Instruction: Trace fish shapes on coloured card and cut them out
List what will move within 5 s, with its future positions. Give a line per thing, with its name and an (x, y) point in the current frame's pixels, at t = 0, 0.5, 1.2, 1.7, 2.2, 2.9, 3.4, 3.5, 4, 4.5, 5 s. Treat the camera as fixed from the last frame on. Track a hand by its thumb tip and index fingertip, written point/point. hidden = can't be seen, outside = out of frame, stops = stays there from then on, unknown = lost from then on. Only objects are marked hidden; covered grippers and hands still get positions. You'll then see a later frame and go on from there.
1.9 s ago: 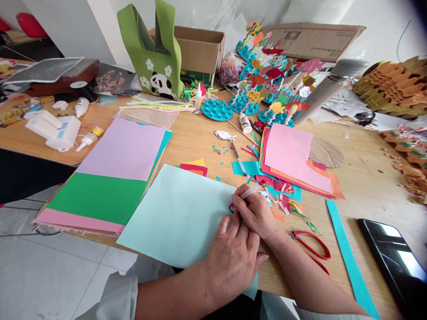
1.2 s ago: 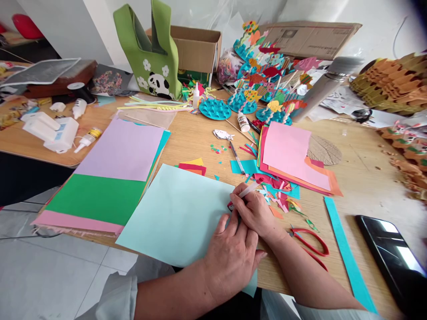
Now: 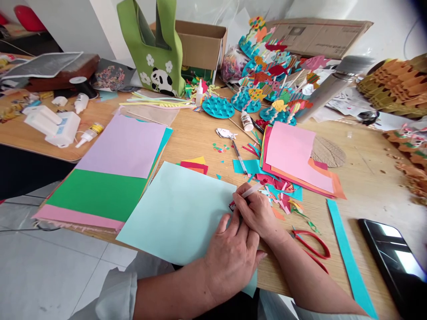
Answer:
red and white pen: (248, 192) (250, 192) (249, 192) (250, 193) (250, 193) (251, 192) (251, 192) (251, 192) (260, 198) (328, 208) (322, 267)
small paper fish template: (233, 205) (233, 205) (233, 205) (233, 205) (233, 205) (233, 205) (233, 205) (233, 205) (233, 205) (233, 205) (246, 201)
right hand: (236, 194)/(238, 204) (235, 194)/(237, 203) (234, 195)/(237, 203) (234, 194)/(236, 202) (234, 195)/(235, 203) (235, 194)/(236, 202) (234, 194)/(235, 203) (234, 195)/(236, 204) (240, 195)/(241, 203) (301, 189)/(287, 180) (295, 236)/(289, 228)

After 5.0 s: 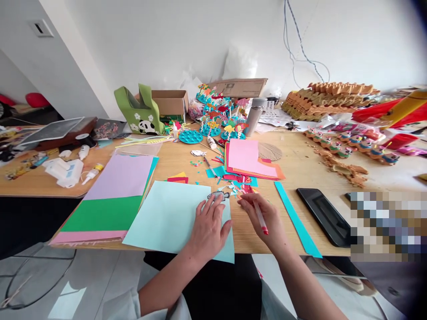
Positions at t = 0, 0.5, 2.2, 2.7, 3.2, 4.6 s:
red and white pen: (260, 216) (257, 221) hidden hidden (251, 220) (258, 233)
small paper fish template: (219, 196) (189, 173) (196, 154) stops
left hand: (229, 220)/(227, 208) (195, 192)/(192, 181) (196, 154)/(194, 150) (198, 152)/(197, 149) (198, 156)/(199, 148) (191, 239)/(202, 229)

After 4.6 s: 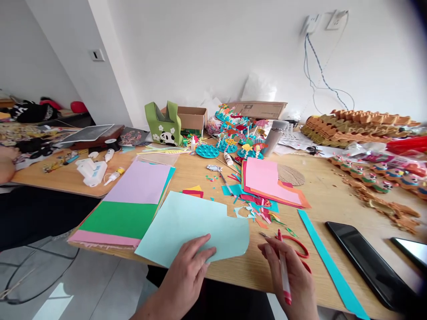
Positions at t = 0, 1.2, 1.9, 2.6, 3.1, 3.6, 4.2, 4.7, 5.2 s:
light blue card sheet: (192, 229) (220, 244) (153, 176) (204, 174) (212, 170) (204, 162) (191, 156) stops
red and white pen: (284, 268) (309, 278) (248, 202) hidden hidden hidden hidden hidden hidden
red-handled scissors: (294, 249) (294, 249) (294, 249) (294, 249) (294, 249) (286, 251) (262, 186) (238, 205) (240, 206)
left hand: (204, 261)/(218, 251) (185, 278)/(215, 266) (148, 188)/(141, 175) (190, 168)/(189, 165) (200, 178)/(200, 174) (198, 176)/(195, 171) (188, 171)/(185, 165) stops
right hand: (266, 249)/(267, 242) (261, 248)/(261, 237) (245, 203)/(238, 195) (244, 165)/(235, 172) (238, 172)/(234, 175) (298, 254)/(281, 242) (263, 192)/(259, 187) (227, 203)/(233, 210) (227, 204)/(237, 212)

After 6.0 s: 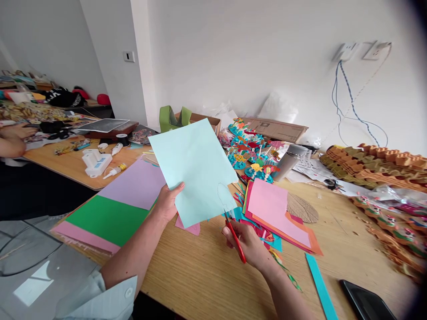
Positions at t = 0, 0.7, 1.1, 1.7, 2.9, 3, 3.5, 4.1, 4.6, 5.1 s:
light blue card sheet: (195, 171) (196, 172) (198, 173) (199, 175) (204, 178) stops
left hand: (188, 182)/(187, 176) (189, 183)/(189, 177) (189, 184)/(189, 178) (191, 186)/(190, 178) (195, 188)/(195, 183) stops

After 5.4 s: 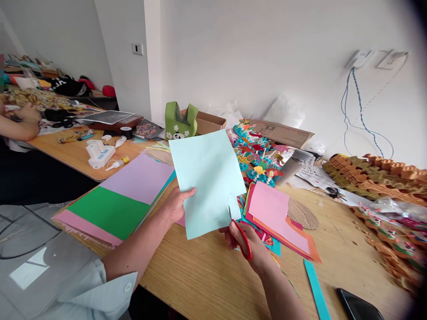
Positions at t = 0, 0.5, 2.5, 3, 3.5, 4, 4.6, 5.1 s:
red-handled scissors: (240, 235) (235, 236) (237, 242) (237, 241) (237, 244) (237, 239) stops
right hand: (228, 222)/(229, 244) (222, 223)/(228, 246) (219, 232)/(230, 239) (218, 232)/(230, 240) (222, 232)/(230, 235) (219, 229)/(229, 237) (221, 231)/(230, 243) (220, 233)/(232, 239)

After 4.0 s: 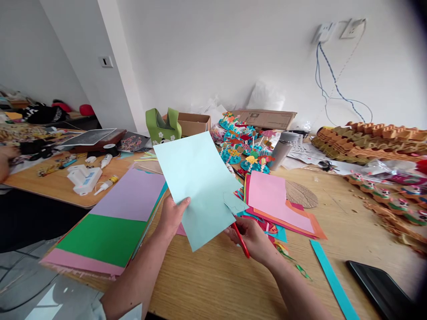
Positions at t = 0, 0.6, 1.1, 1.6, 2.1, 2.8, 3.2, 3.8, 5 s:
right hand: (221, 232)/(232, 237) (223, 233)/(234, 242) (222, 235)/(236, 239) (225, 231)/(237, 241) (222, 229)/(234, 244) (230, 235)/(236, 241) (228, 232)/(236, 239) (234, 236)/(233, 241) (227, 236)/(237, 249)

